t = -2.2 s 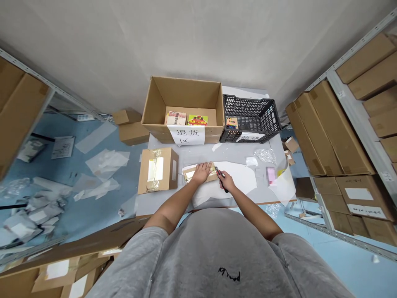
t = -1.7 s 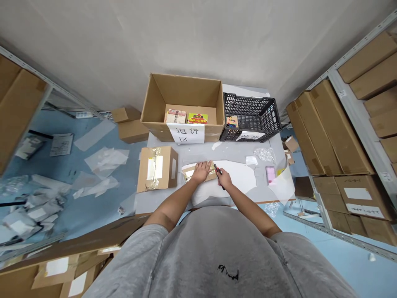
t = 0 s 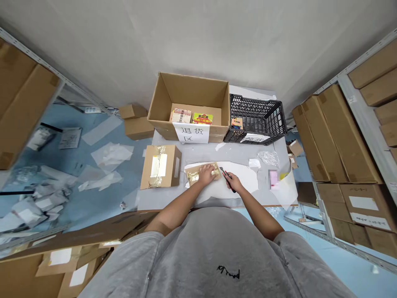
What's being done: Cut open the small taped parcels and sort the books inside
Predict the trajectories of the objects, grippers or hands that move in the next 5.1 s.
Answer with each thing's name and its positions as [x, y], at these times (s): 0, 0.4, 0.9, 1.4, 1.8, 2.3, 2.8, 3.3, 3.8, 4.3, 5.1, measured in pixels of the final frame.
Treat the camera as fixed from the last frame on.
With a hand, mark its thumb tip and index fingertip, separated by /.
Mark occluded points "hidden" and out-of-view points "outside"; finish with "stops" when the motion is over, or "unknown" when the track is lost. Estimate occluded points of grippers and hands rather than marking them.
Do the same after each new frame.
red and black utility knife: [228, 179] [227, 181] [231, 177] [221, 173] [224, 172] [226, 172] [225, 171] [225, 171] [223, 176] stops
left hand: [216, 174]/[215, 171] [215, 173]/[215, 172] [214, 174]/[214, 169] [202, 171]/[197, 168] [204, 173]/[195, 161] [199, 172]/[190, 165] [208, 174]/[206, 162] [211, 172]/[212, 164] [213, 172]/[216, 164] stops
right hand: [224, 173]/[223, 175] [224, 177]/[221, 174] [228, 176]/[227, 176] [216, 172]/[219, 171] [219, 172]/[222, 172] [218, 175]/[223, 172] [217, 174]/[223, 171] [219, 174]/[222, 174] [222, 177]/[222, 177] [221, 175]/[220, 176] [219, 174]/[220, 175]

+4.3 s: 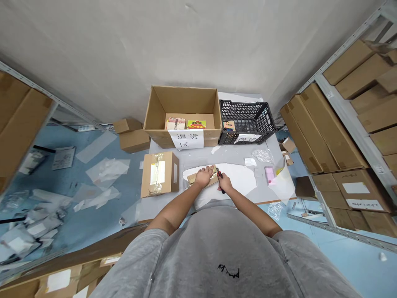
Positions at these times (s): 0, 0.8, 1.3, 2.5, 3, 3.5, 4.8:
red and black utility knife: [220, 178] [220, 177] [219, 178] [220, 167] [226, 178] [227, 181] [228, 170]
left hand: [213, 173]/[213, 166] [213, 172]/[213, 166] [212, 170]/[212, 167] [217, 183]/[214, 174] [219, 179]/[215, 174] [217, 178]/[216, 175] [202, 188]/[198, 173]
right hand: [219, 177]/[218, 178] [217, 176]/[218, 177] [216, 178]/[218, 179] [214, 171]/[219, 169] [224, 174]/[223, 173] [224, 178]/[221, 175] [224, 173]/[225, 168]

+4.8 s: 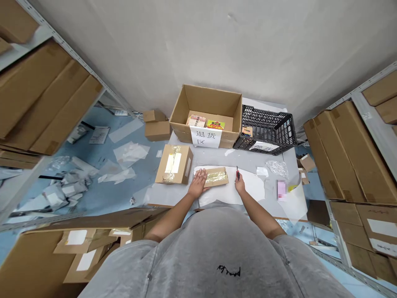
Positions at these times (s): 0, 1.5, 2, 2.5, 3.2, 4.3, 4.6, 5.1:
small flat taped cardboard parcel: [213, 177] [214, 175] [213, 171] stops
red and black utility knife: [238, 175] [240, 184] [237, 178] [236, 174] [211, 174] [233, 169] [229, 170] [239, 171]
right hand: [233, 177]/[235, 172] [223, 171]/[225, 171] [236, 183]/[238, 179] [236, 173]/[234, 173] [211, 174]/[209, 172] [233, 171]/[233, 171] [230, 171]/[229, 171] [238, 173]/[238, 172]

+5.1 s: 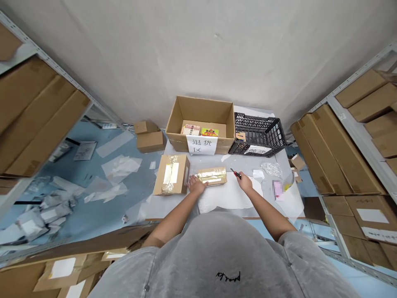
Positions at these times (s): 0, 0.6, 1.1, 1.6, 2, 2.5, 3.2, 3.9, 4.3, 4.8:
red and black utility knife: [238, 175] [230, 173] [231, 179] [227, 179] [226, 179] [227, 180] [225, 180] [230, 181] [230, 167] [230, 169]
left hand: [206, 182]/[195, 174] [219, 176]/[219, 167] [220, 176]/[221, 168] [222, 175]/[222, 167] [221, 174]/[221, 167] [221, 174]/[221, 167] [222, 172]/[221, 166] [222, 176]/[222, 168] [221, 179]/[222, 172] [225, 183]/[222, 177]
right hand: [236, 177]/[236, 175] [224, 177]/[228, 173] [229, 177]/[229, 180] [225, 177]/[225, 181] [226, 177]/[225, 181] [225, 176]/[224, 180] [224, 176]/[223, 178] [228, 176]/[228, 181] [223, 173]/[228, 170] [226, 170]/[229, 172]

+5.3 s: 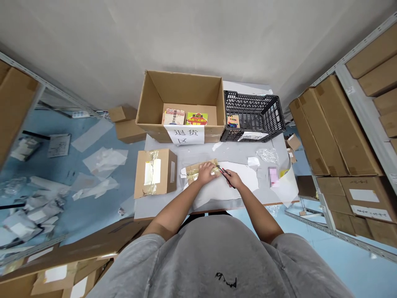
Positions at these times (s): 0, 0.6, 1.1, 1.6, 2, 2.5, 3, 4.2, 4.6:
small flat taped cardboard parcel: [203, 172] [203, 171] [203, 173] [204, 176] [197, 178] stops
red and black utility knife: [226, 175] [228, 166] [219, 168] [212, 156] [214, 165] [209, 169] [208, 167] [214, 170] [218, 161]
left hand: [217, 175]/[215, 169] [204, 180]/[205, 168] [196, 177]/[202, 166] [203, 171]/[192, 160] [205, 172]/[199, 158] [203, 168]/[200, 160] [203, 168]/[201, 161] [206, 170]/[206, 162] [211, 180]/[197, 164]
right hand: [223, 173]/[222, 175] [226, 169]/[225, 167] [218, 172]/[219, 169] [209, 163]/[211, 157] [209, 171]/[212, 165] [208, 171]/[208, 171] [211, 170]/[211, 169] [217, 173]/[217, 172] [214, 166]/[218, 163]

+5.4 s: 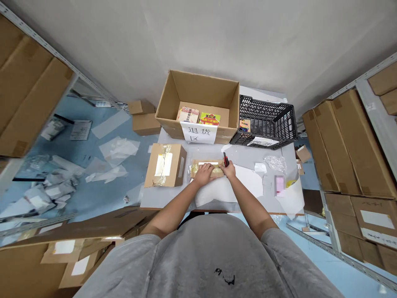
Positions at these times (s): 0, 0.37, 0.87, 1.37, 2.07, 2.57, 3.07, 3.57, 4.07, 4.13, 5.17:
red and black utility knife: [226, 161] [230, 167] [229, 174] [232, 176] [234, 180] [235, 183] stops
left hand: [216, 177]/[215, 169] [219, 174]/[217, 169] [212, 173]/[211, 167] [205, 174]/[205, 163] [200, 176]/[201, 171] [196, 179]/[199, 177] [198, 170]/[199, 161] [196, 159]/[194, 156] [202, 169]/[197, 159] [201, 168]/[197, 159] [192, 174]/[192, 167]
right hand: [220, 166]/[225, 163] [229, 166]/[228, 167] [231, 176]/[229, 174] [233, 184]/[235, 175] [218, 168]/[217, 170] [216, 183]/[217, 167] [215, 178]/[217, 168] [218, 175]/[219, 161] [220, 167]/[218, 160] [221, 168]/[218, 160] [219, 174]/[216, 167]

